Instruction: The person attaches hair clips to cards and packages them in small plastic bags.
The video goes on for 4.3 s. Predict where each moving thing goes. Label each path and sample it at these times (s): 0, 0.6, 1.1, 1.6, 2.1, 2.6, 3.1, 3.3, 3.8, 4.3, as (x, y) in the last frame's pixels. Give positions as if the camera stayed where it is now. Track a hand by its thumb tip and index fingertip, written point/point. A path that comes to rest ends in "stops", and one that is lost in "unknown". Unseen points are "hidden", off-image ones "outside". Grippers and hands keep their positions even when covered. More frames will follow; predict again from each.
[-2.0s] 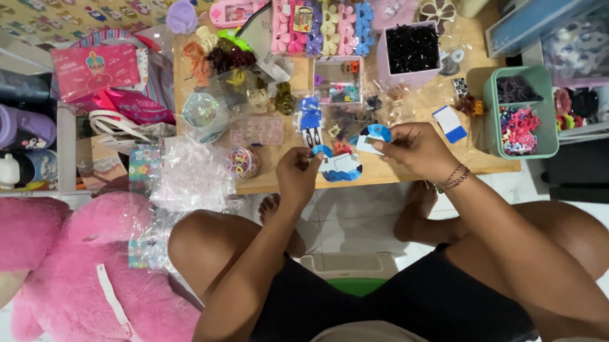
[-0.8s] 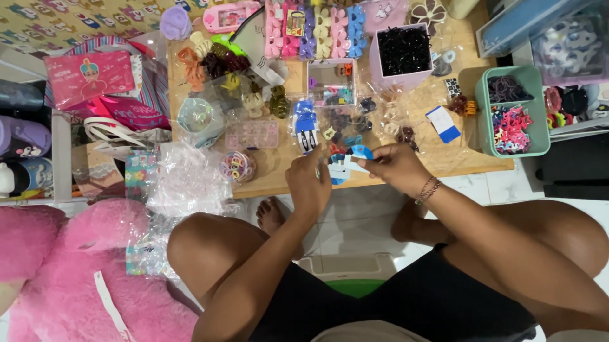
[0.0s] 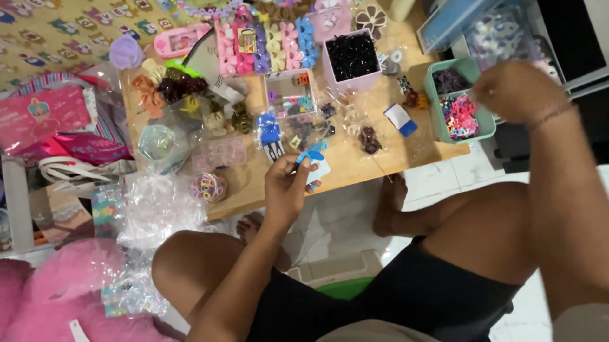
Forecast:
blue and white round card: (314, 164) (282, 143) (298, 136) (306, 125) (301, 131) (306, 127) (303, 135) (295, 137) (259, 135) (295, 139)
red star hair clip: hidden hidden (410, 94) (326, 130) (325, 141) (326, 135) (324, 151) (328, 152) (321, 157) (331, 145)
left hand: (308, 161)/(311, 164) (291, 153)/(288, 150) (289, 142)/(299, 141) (298, 135)/(304, 133) (294, 139)/(301, 135) (304, 140)/(308, 135) (296, 145)/(298, 139) (289, 145)/(291, 139) (257, 141)/(257, 137) (293, 145)/(297, 140)
right hand: (473, 101)/(470, 104) (462, 127)/(459, 126) (415, 97)/(415, 93) (333, 129)/(331, 121) (333, 134)/(329, 132) (331, 137)/(334, 128) (327, 153)/(327, 151) (330, 156)/(327, 149) (325, 161)/(319, 154) (332, 147)/(325, 142)

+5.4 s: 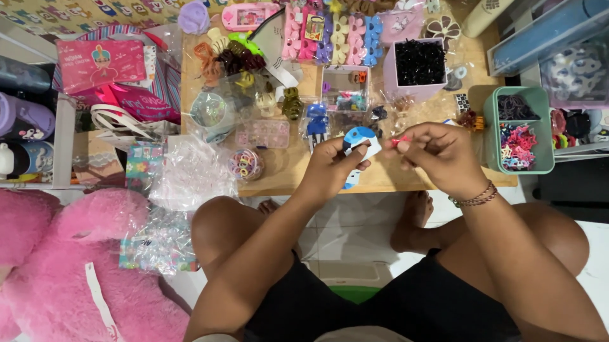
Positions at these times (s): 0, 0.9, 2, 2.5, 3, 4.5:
blue and white round card: (362, 143) (367, 145) (371, 150) (369, 150) (366, 151) (371, 145)
red star hair clip: (399, 142) (394, 147) (383, 158) (380, 154) (378, 155) (385, 145)
right hand: (397, 144)/(396, 140) (400, 145)/(394, 136) (387, 156)/(389, 148) (386, 150)/(392, 147) (381, 154)/(387, 150) (394, 149)/(391, 143)

